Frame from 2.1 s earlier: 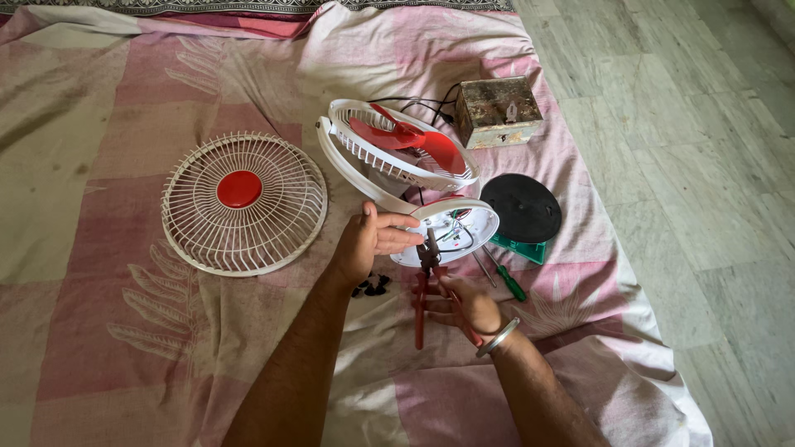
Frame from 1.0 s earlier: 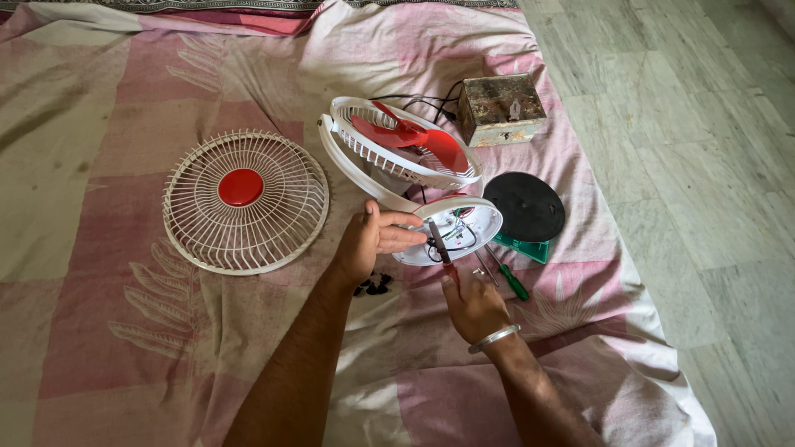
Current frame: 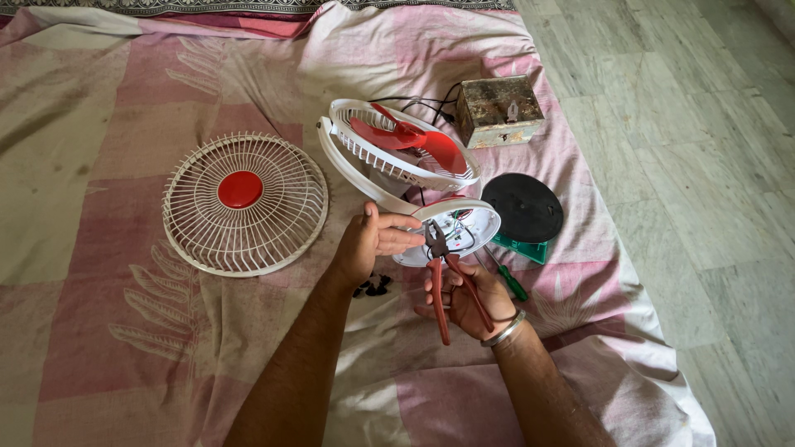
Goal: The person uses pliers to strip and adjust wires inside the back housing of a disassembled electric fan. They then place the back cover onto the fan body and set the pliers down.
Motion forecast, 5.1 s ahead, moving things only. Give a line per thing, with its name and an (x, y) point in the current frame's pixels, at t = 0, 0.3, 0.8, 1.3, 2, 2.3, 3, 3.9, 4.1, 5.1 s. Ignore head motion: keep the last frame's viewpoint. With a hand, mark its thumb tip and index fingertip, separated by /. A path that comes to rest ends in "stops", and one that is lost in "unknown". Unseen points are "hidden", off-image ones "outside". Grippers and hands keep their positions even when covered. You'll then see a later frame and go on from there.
red-handled pliers: (443, 267) (438, 268) (430, 279) (439, 268) (443, 272) (426, 275) (438, 269) stops
right hand: (461, 263)/(434, 272) (454, 267)/(430, 277) (445, 276)/(420, 284) (456, 259)/(451, 285) (438, 284)/(451, 289) (439, 276)/(413, 283) (453, 268)/(428, 275) (455, 263)/(444, 284) (455, 270)/(432, 285) (457, 268)/(428, 275)

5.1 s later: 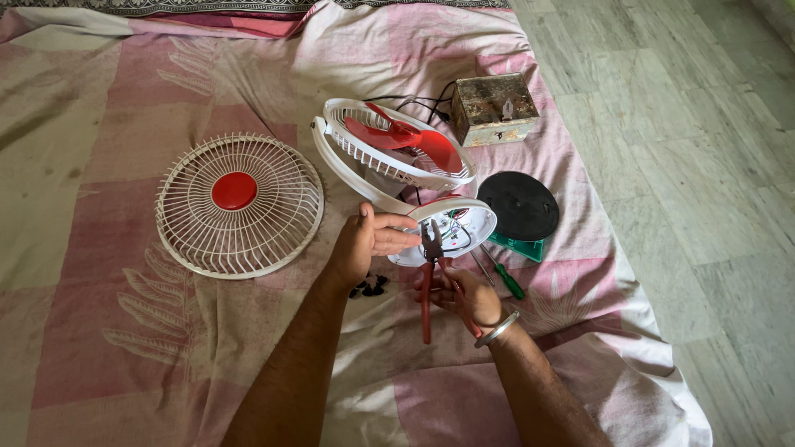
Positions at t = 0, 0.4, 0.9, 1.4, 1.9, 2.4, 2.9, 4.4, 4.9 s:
red-handled pliers: (436, 267) (447, 264) (437, 269) (436, 267) (437, 275) (434, 267) (447, 270) (431, 284) (454, 280)
right hand: (452, 268)/(424, 275) (445, 281)/(461, 278) (448, 273)/(424, 280) (449, 273)/(429, 281) (441, 285)/(442, 299) (446, 272)/(423, 280) (448, 290)/(461, 286) (439, 294)/(438, 304) (467, 295)/(466, 297)

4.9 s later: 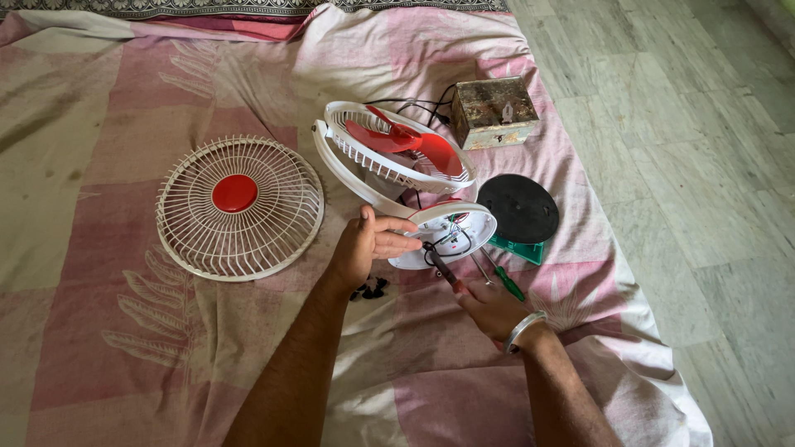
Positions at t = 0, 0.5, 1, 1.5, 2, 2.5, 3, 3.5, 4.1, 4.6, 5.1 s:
red-handled pliers: (455, 283) (469, 292) (462, 295) (455, 307) (457, 273) (458, 267) stops
small metal nut: hidden (440, 272) (439, 274) (433, 279) (426, 285) stops
right hand: (468, 298)/(467, 300) (471, 297)/(473, 293) (464, 304)/(467, 309) (458, 322)/(456, 321) (466, 274)/(451, 287) (469, 265)/(451, 275) (462, 279)/(472, 276) (465, 268)/(451, 275) (464, 267)/(449, 274) (464, 271)/(449, 278) (457, 279)/(470, 274)

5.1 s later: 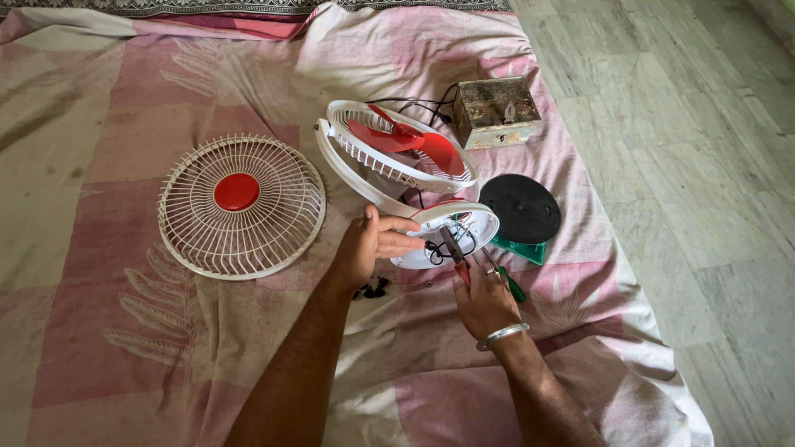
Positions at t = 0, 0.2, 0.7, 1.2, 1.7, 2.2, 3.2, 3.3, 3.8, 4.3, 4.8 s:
right hand: (458, 279)/(471, 274) (462, 268)/(447, 275) (459, 275)/(468, 278) (470, 266)/(452, 274) (467, 267)/(450, 275) (457, 279)/(471, 274) (465, 267)/(450, 278) (467, 267)/(452, 279) (463, 271)/(453, 287) (461, 281)/(477, 280) (460, 271)/(454, 279)

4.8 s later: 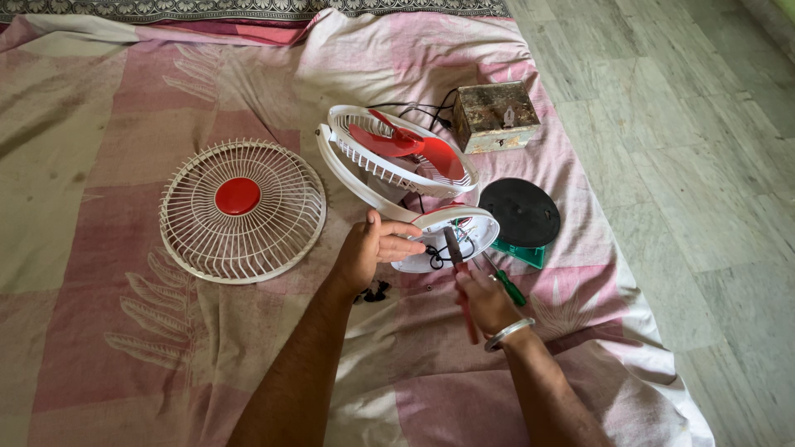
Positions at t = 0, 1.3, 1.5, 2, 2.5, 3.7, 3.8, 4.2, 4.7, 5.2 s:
right hand: (461, 275)/(454, 283) (462, 272)/(447, 274) (465, 270)/(449, 281) (461, 276)/(450, 280) (459, 293)/(467, 285) (461, 277)/(449, 277) (456, 283)/(450, 273) (459, 285)/(457, 282) (457, 286)/(470, 280) (467, 273)/(450, 282)

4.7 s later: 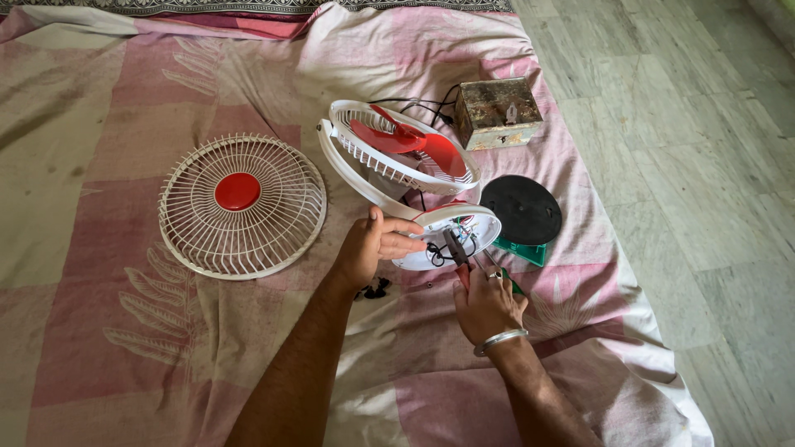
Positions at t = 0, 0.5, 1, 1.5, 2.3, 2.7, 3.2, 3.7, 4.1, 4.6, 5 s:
right hand: (459, 283)/(472, 276) (468, 270)/(452, 278) (458, 283)/(457, 277) (460, 282)/(471, 274) (456, 282)/(471, 281) (459, 277)/(450, 286) (457, 283)/(472, 286) (467, 265)/(450, 278) (461, 280)/(470, 278) (462, 274)/(463, 279) (463, 275)/(454, 283)

